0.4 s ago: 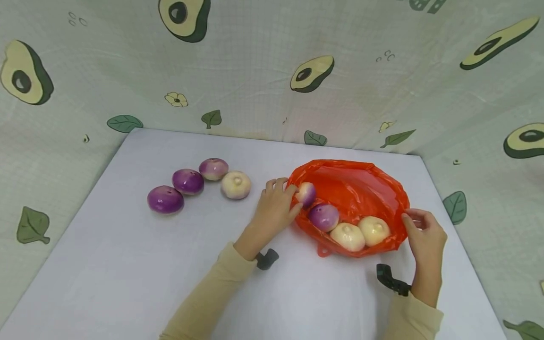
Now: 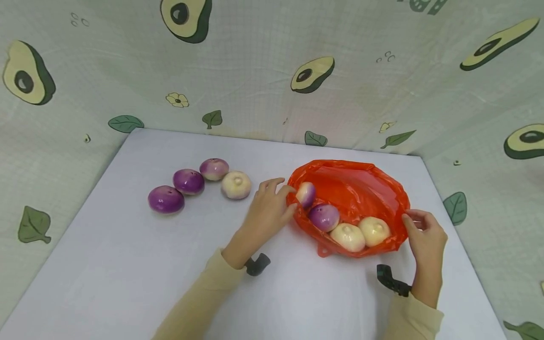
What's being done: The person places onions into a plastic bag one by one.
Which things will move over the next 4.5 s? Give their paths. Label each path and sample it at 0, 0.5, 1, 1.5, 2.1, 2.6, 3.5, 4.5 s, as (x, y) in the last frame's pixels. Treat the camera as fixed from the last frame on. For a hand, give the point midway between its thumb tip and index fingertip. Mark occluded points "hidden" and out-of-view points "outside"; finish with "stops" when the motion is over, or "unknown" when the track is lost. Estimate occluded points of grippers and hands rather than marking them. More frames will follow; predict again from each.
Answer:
purple and white onion: (236, 185) (236, 185) (236, 185) (237, 185) (238, 184) (238, 182) (238, 185) (249, 209)
left hand: (295, 200) (275, 196) (249, 191) (237, 191) (240, 185) (242, 181) (243, 186) (254, 210)

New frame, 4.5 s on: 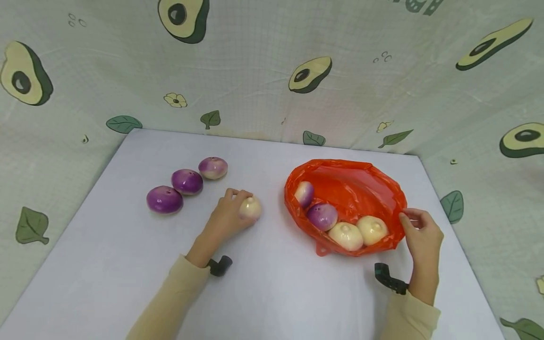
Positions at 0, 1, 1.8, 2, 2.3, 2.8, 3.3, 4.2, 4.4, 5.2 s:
purple and white onion: (247, 209) (295, 202) (336, 210) (339, 209) (346, 208) (357, 208) (360, 203) (361, 197) stops
left hand: (253, 209) (304, 202) (343, 212) (346, 212) (357, 209) (368, 210) (370, 219) (373, 231) (361, 227) (285, 210)

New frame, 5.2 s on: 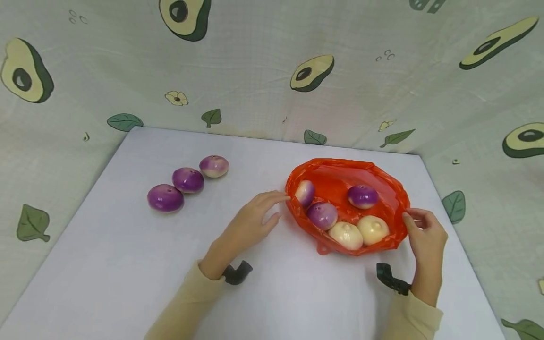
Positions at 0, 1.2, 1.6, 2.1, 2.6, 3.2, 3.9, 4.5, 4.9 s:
purple and white onion: (166, 197) (166, 197) (167, 199) (171, 203) (176, 202) (197, 210) (224, 212) (251, 200) (274, 193)
left hand: (287, 209) (176, 199) (166, 202) (167, 203) (173, 202) (194, 209) (223, 214) (248, 203) (271, 198)

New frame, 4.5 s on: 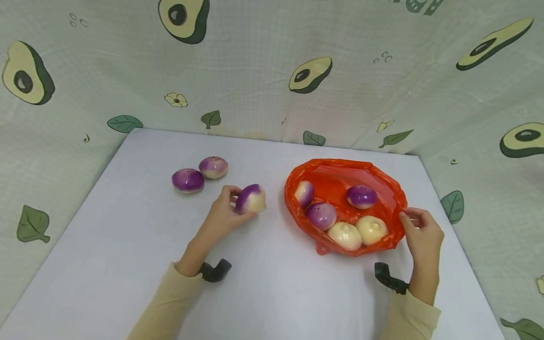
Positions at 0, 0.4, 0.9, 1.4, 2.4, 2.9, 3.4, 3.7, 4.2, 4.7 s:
purple and white onion: (250, 200) (273, 193) (312, 194) (325, 200) (336, 181) stops
left hand: (247, 204) (270, 198) (313, 197) (330, 199) (322, 193) (325, 193) (326, 192) (324, 189) (300, 184) (265, 179)

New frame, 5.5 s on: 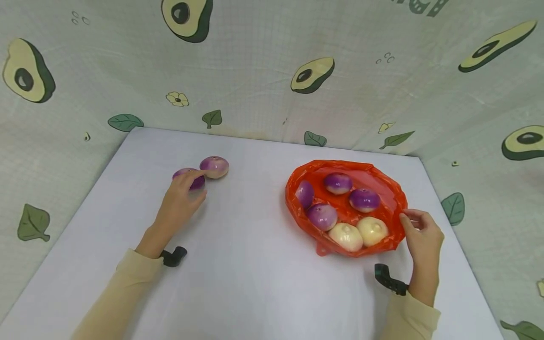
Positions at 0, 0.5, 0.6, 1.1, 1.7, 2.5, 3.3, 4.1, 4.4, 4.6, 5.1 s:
purple and white onion: (189, 180) (189, 181) (189, 181) (185, 180) (185, 181) (222, 198) (243, 210) (259, 208) (274, 205) (287, 205) (321, 212)
left hand: (202, 183) (190, 182) (189, 181) (182, 180) (182, 182) (220, 198) (242, 211) (256, 211) (271, 209) (284, 209) (321, 215)

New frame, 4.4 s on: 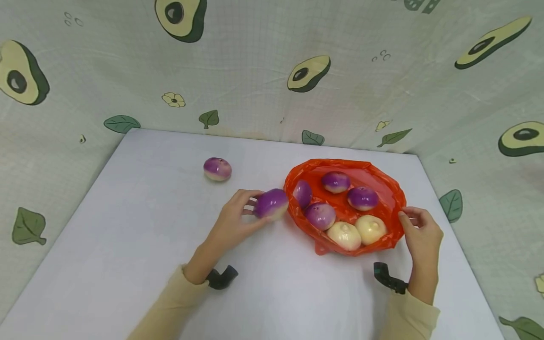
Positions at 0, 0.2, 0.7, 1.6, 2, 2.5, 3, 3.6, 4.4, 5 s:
purple and white onion: (271, 205) (284, 204) (318, 211) (344, 208) stops
left hand: (269, 209) (282, 209) (319, 214) (346, 208) (349, 211) (338, 220) (339, 216) (315, 199) (261, 178) (232, 170)

